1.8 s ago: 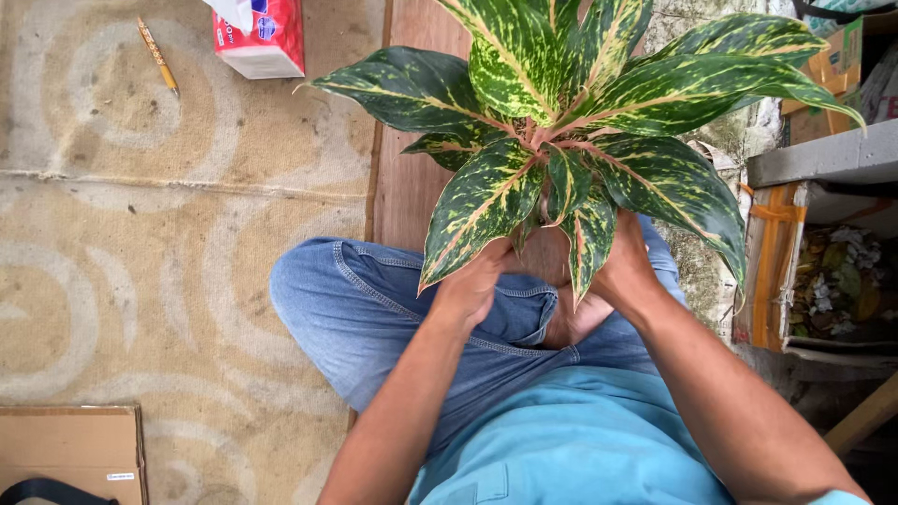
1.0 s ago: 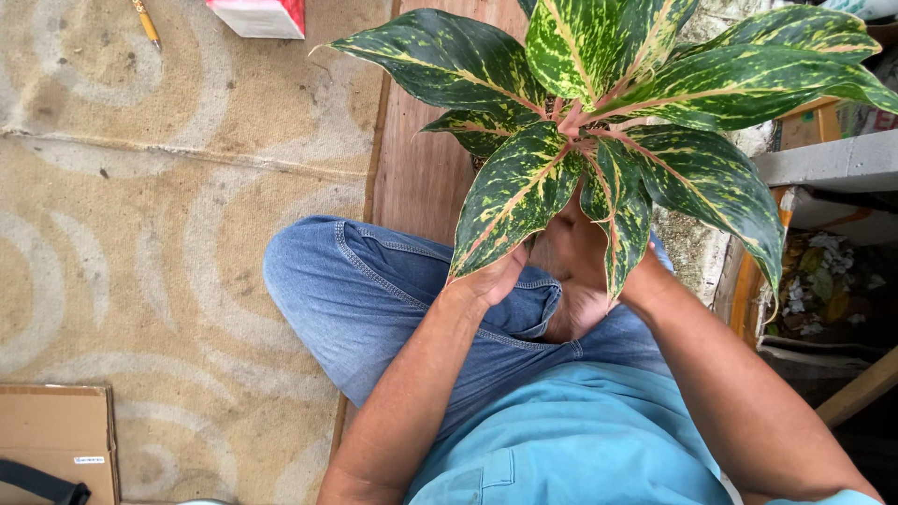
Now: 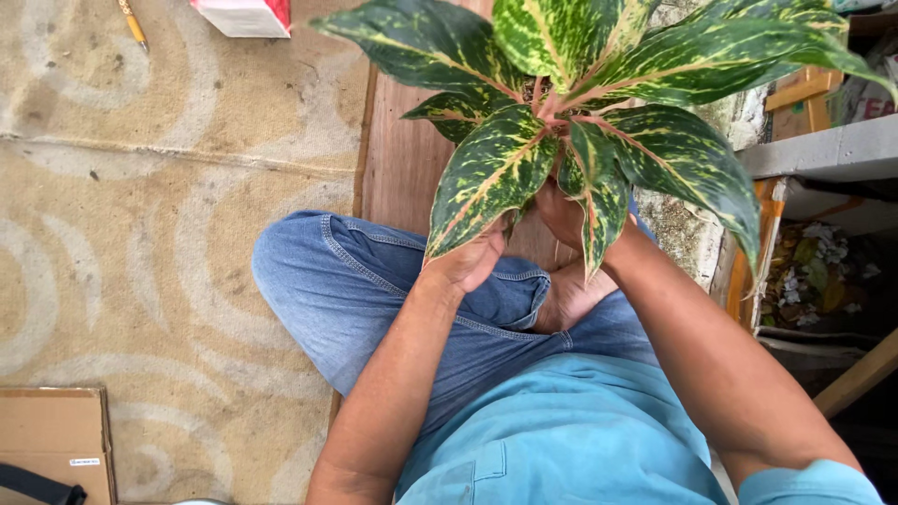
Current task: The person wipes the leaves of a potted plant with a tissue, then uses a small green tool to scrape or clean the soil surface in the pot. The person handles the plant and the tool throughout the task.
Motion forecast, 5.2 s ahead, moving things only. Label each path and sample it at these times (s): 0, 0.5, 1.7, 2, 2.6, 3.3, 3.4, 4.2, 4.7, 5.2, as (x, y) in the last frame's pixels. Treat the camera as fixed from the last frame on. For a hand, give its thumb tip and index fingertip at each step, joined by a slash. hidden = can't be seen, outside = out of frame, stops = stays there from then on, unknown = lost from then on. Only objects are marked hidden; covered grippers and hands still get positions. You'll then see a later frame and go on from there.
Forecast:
potted plant with variegated leaves: (550, 115) (545, 116) (506, 110) (516, 108) (522, 120) (512, 113) (518, 110) stops
crumpled white tissue: hidden hidden (619, 227) (645, 213) hidden hidden hidden hidden hidden hidden
left hand: (501, 210)/(499, 178) (487, 205)/(493, 166) (491, 208)/(490, 195) (488, 192)/(480, 176) (440, 221)/(439, 190) (471, 161)/(489, 141) (482, 166)/(499, 141) (473, 166)/(493, 145) (465, 164)/(486, 143) (462, 162)/(486, 140)
right hand: (530, 174)/(524, 136) (519, 184)/(518, 178) (631, 234)/(620, 222) (656, 219)/(644, 208) (570, 193)/(559, 188) (516, 188)/(504, 177) (523, 153)/(515, 138) (511, 199)/(500, 187) (512, 224)/(504, 208) (514, 225)/(506, 211)

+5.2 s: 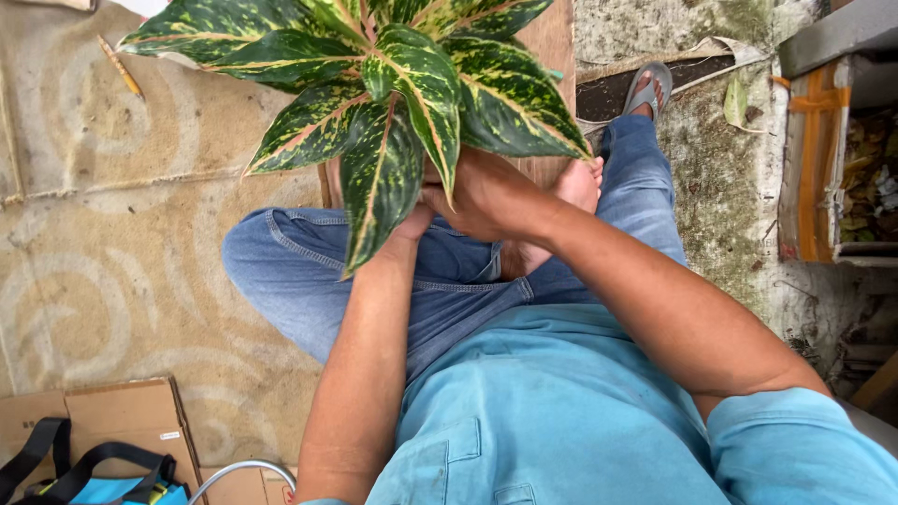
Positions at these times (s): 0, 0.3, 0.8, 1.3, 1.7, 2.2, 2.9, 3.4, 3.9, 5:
potted plant with variegated leaves: (386, 73) (384, 70) (402, 77) (386, 67) (361, 68) (365, 77) (370, 79) (365, 82) (367, 85) (389, 76)
crumpled white tissue: hidden hidden (500, 197) (562, 168) (545, 193) (520, 159) hidden hidden hidden (466, 177)
left hand: (376, 136)/(395, 109) (362, 131)/(393, 106) (392, 195)/(422, 181) (449, 166)/(439, 146) (361, 163)/(359, 149) (370, 207)/(394, 203) (404, 170)/(398, 145) (406, 184)/(402, 170) (345, 163)/(368, 142) (297, 188)/(361, 158)
right hand: (435, 187)/(430, 175) (422, 150)/(418, 141) (525, 197)/(507, 189) (579, 169)/(564, 163) (557, 196)/(542, 191) (532, 170)/(525, 157) (391, 106)/(399, 96) (383, 127)/(381, 115) (390, 151)/(380, 138) (475, 180)/(459, 171)

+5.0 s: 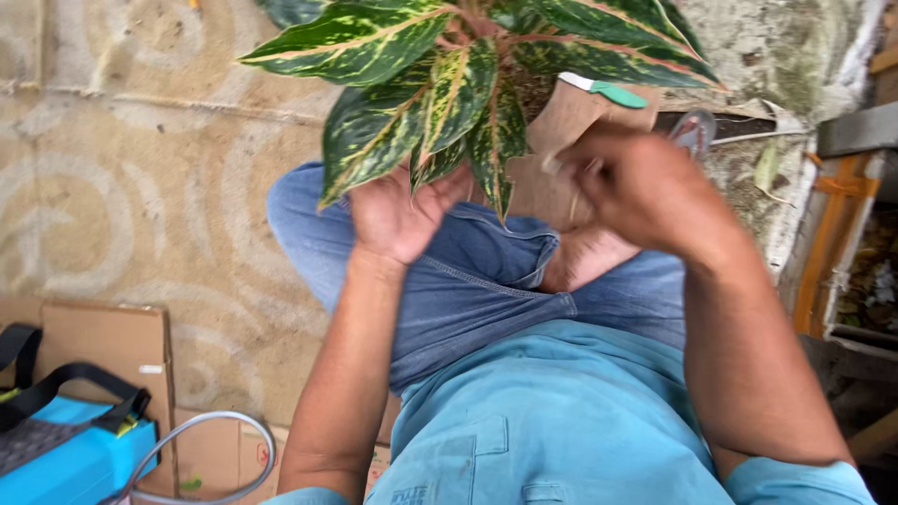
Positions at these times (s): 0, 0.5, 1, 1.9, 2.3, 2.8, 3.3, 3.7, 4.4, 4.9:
potted plant with variegated leaves: (474, 59) (474, 50) (460, 64) (474, 71) (439, 58) (458, 65) (463, 53) (467, 51) (457, 50) (457, 13)
crumpled white tissue: (551, 164) (502, 153) (452, 141) (497, 234) hidden hidden hidden hidden hidden (421, 179)
left hand: (364, 146)/(433, 131) (380, 149)/(434, 89) (365, 129)/(437, 77) (335, 143)/(353, 144) (430, 132)/(426, 100) (447, 156)/(437, 132) (450, 148)/(440, 148) (441, 155)/(439, 131) (393, 130)/(423, 105) (398, 118)/(434, 99)
right hand: (562, 168)/(543, 158) (499, 93)/(499, 83) (478, 161)/(464, 145) (526, 232)/(509, 223) (482, 73)/(474, 71) (475, 119)/(470, 112) (470, 83)/(467, 79) (471, 115)/(477, 73) (449, 170)/(451, 146) (446, 198)/(428, 182)

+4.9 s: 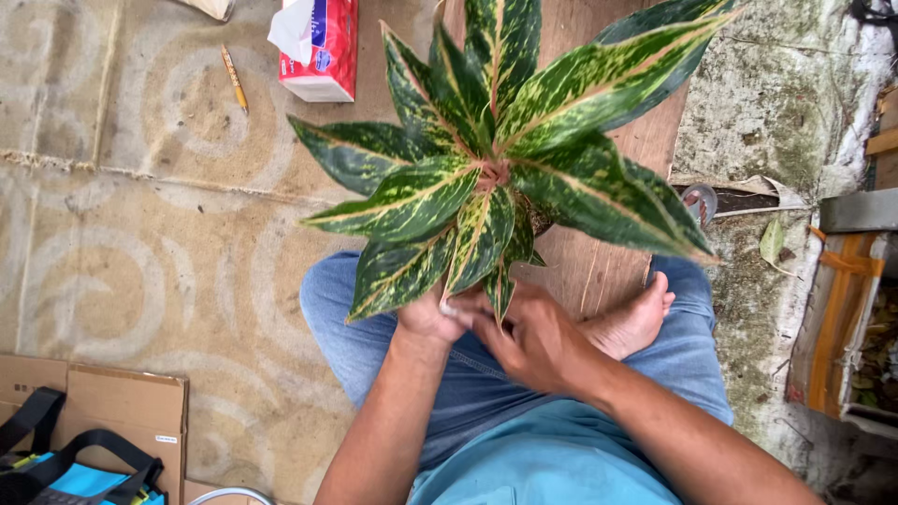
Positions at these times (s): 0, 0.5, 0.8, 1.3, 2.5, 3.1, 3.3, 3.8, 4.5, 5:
potted plant with variegated leaves: (491, 171) (478, 187) (467, 183) (474, 183) (453, 172) (475, 183) (441, 183) (454, 157) (481, 129) (466, 130)
crumpled white tissue: (450, 306) hidden hidden hidden (620, 300) hidden hidden hidden hidden hidden
small green-handled knife: (613, 197) (613, 197) (613, 197) (613, 197) (613, 197) (613, 197) (613, 197) (611, 211) (628, 211) (617, 189)
left hand: (432, 244)/(466, 231) (491, 283)/(501, 258) (491, 272)/(494, 267) (472, 256)/(487, 245) (567, 300)/(570, 296) (449, 274)/(451, 259) (456, 278)/(449, 264) (466, 208)/(456, 192) (515, 213)/(487, 199) (498, 149)/(477, 137)
right hand: (473, 326)/(457, 309) (586, 271)/(581, 255) (562, 269)/(559, 252) (554, 279)/(548, 260) (628, 316)/(623, 295) (716, 293)/(734, 280) (640, 236)/(656, 212) (615, 226)/(623, 212) (615, 224)/(626, 216) (609, 203)/(618, 192)

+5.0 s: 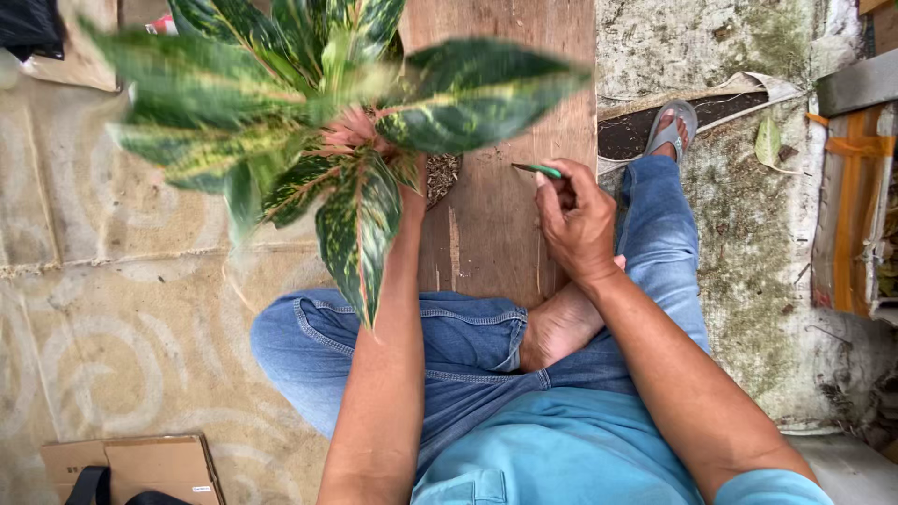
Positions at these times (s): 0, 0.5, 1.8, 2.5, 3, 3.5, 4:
potted plant with variegated leaves: (358, 137) (349, 147) (335, 150) (331, 180) hidden hidden hidden
small green-handled knife: (540, 170) hidden hidden (464, 150) (425, 177) (500, 180) (501, 209)
left hand: (410, 138)/(387, 124) (403, 143)/(394, 133) (405, 149)/(397, 140) (369, 161)/(363, 154) unknown
right hand: (541, 180)/(549, 164) (526, 173)/(538, 169) (433, 176)/(422, 158) (468, 173)/(467, 144) (435, 183)/(423, 152) (512, 187)/(506, 161) (501, 219)/(492, 182)

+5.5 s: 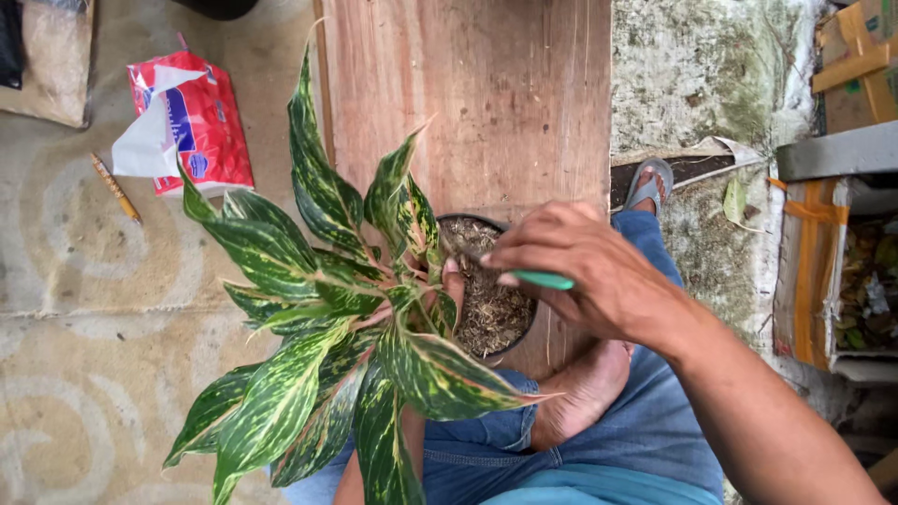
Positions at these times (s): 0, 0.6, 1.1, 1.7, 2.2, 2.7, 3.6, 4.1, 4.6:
potted plant with variegated leaves: hidden hidden hidden (464, 218) (475, 222) (486, 207) (514, 191) stops
small green-handled knife: (515, 272) (574, 305) (590, 262) (637, 272) (611, 291) (586, 309) (607, 318) (591, 337) (580, 358)
right hand: (509, 289)/(487, 262) (581, 322)/(550, 311) (587, 300)/(576, 282) (597, 315)/(576, 278) (573, 327)/(557, 312) (572, 331)/(559, 317) (579, 326)/(572, 309) (567, 337)/(561, 322) (545, 356)/(542, 347)

